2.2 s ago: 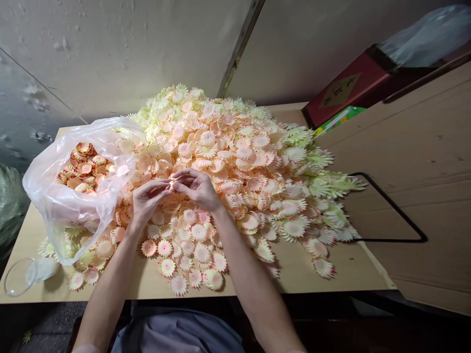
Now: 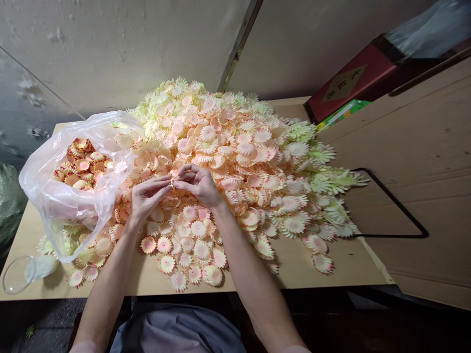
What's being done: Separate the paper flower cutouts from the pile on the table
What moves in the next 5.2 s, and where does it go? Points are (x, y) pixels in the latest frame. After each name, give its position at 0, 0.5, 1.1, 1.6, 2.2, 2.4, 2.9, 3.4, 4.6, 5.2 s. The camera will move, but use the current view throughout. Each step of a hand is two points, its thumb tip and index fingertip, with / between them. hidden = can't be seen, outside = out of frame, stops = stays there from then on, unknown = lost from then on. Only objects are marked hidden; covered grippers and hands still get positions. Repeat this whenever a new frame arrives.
left hand: (171, 189)/(172, 182) (171, 187)/(170, 182) (158, 178)/(158, 179) (160, 180)/(161, 180) (168, 183)/(168, 185) (167, 183)/(167, 184) (149, 174)/(149, 176) (154, 174)/(154, 177) (167, 184)/(169, 183) (169, 185)/(170, 185)
right hand: (173, 186)/(179, 176) (171, 186)/(177, 178) (179, 181)/(187, 174) (173, 183)/(172, 181) (170, 184)/(175, 175) (171, 183)/(176, 172) (177, 180)/(174, 172) (180, 171)/(181, 164) (172, 184)/(175, 178) (172, 186)/(175, 178)

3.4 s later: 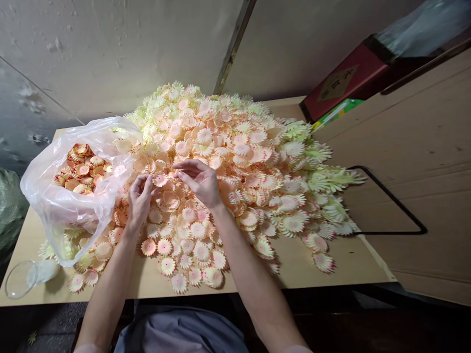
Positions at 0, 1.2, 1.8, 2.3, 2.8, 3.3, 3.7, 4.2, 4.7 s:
small stack of pink paper flower cutouts: (174, 175) (169, 180) (169, 180) (169, 181) (168, 181) (169, 182) (168, 183) (169, 181) hidden
left hand: (153, 178)/(153, 180) (166, 187)/(167, 186) (167, 188)/(168, 187) (167, 188)/(168, 187) (168, 188)/(169, 187) (168, 188)/(169, 187) (165, 187)/(169, 187) (159, 183)/(161, 184) (156, 180)/(154, 174)
right hand: (178, 174)/(179, 166) (170, 187)/(173, 180) (170, 188)/(173, 181) (170, 189)/(173, 182) (170, 191)/(172, 183) (170, 190)/(172, 183) (170, 189)/(174, 183) (173, 185)/(176, 183) (184, 172)/(185, 171)

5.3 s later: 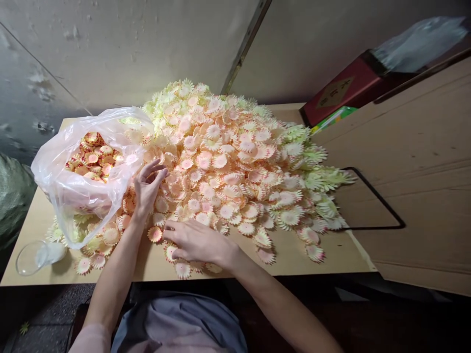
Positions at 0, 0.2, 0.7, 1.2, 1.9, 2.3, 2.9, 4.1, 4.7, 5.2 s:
stack of cream red-tipped paper flower cutouts: (171, 253) (170, 248) (184, 199) (181, 192) (168, 177) (168, 176) (165, 172) (174, 171) (178, 169) (180, 169)
cream paper flower cutout: (213, 267) (213, 267) (213, 267) (213, 267) (214, 263) (220, 218) hidden hidden hidden hidden
left hand: (167, 171)/(161, 160) (166, 171)/(162, 162) (170, 176)/(168, 167) (181, 189)/(180, 178) (169, 176)/(167, 170) (168, 175)/(165, 169) (166, 173)/(163, 165) (173, 176)/(173, 173) (175, 176)/(173, 173) (177, 177)/(176, 176)
right hand: (173, 249)/(165, 241) (171, 239)/(167, 233) (183, 203)/(189, 195) (185, 194)/(192, 188) (217, 269)/(208, 260) (214, 224)/(216, 216) (171, 208)/(168, 204) (172, 170)/(177, 168) (179, 172)/(183, 166) (180, 176)/(184, 167)

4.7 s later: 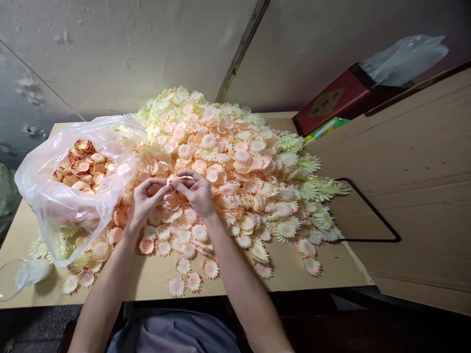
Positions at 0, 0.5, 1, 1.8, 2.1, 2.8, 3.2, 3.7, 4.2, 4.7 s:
left hand: (169, 187)/(167, 184) (170, 189)/(170, 187) (171, 189)/(171, 187) (170, 188)/(170, 187) (170, 187)/(169, 185) (171, 189)/(169, 188) (167, 186)/(165, 188) (169, 186)/(168, 191) (169, 189)/(169, 191) (160, 183)/(159, 190)
right hand: (173, 184)/(178, 177) (174, 188)/(178, 178) (173, 189)/(177, 178) (173, 189)/(178, 181) (174, 188)/(181, 179) (175, 185)/(179, 179) (173, 190)/(177, 178) (173, 189)/(177, 180) (174, 188)/(180, 181) (179, 184)/(188, 184)

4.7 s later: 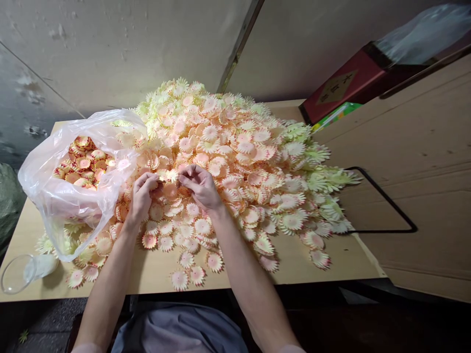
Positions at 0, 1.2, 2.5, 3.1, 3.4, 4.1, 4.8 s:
right hand: (179, 178)/(189, 178) (203, 180)/(218, 176) (208, 254)/(200, 240) (252, 204)/(257, 179) (240, 267)/(254, 229) (175, 276)/(190, 227) (208, 181)/(203, 175)

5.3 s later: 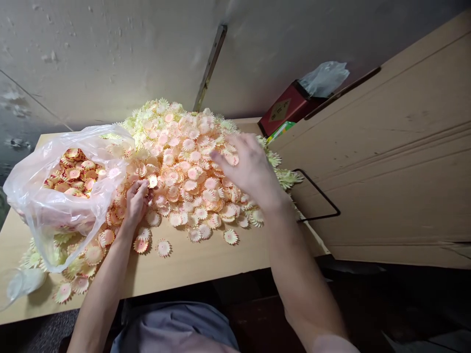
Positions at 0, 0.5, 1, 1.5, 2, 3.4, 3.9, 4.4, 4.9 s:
cream spiky paper flower cutout: (231, 236) (231, 236) (231, 236) (196, 236) hidden hidden hidden hidden hidden
left hand: (150, 183)/(149, 187) (151, 182)/(149, 187) (151, 182)/(149, 187) (151, 183)/(149, 188) (152, 186)/(154, 188) (160, 188)/(160, 189) (154, 184)/(153, 190) (152, 182)/(150, 188) (155, 184)/(153, 189)
right hand: (211, 157)/(222, 138) (205, 222)/(199, 223) (221, 181)/(233, 163) (203, 228)/(198, 229) (154, 192)/(157, 187) (163, 189)/(162, 191) (168, 188)/(166, 190) (166, 190)/(165, 191) (161, 191)/(166, 194)

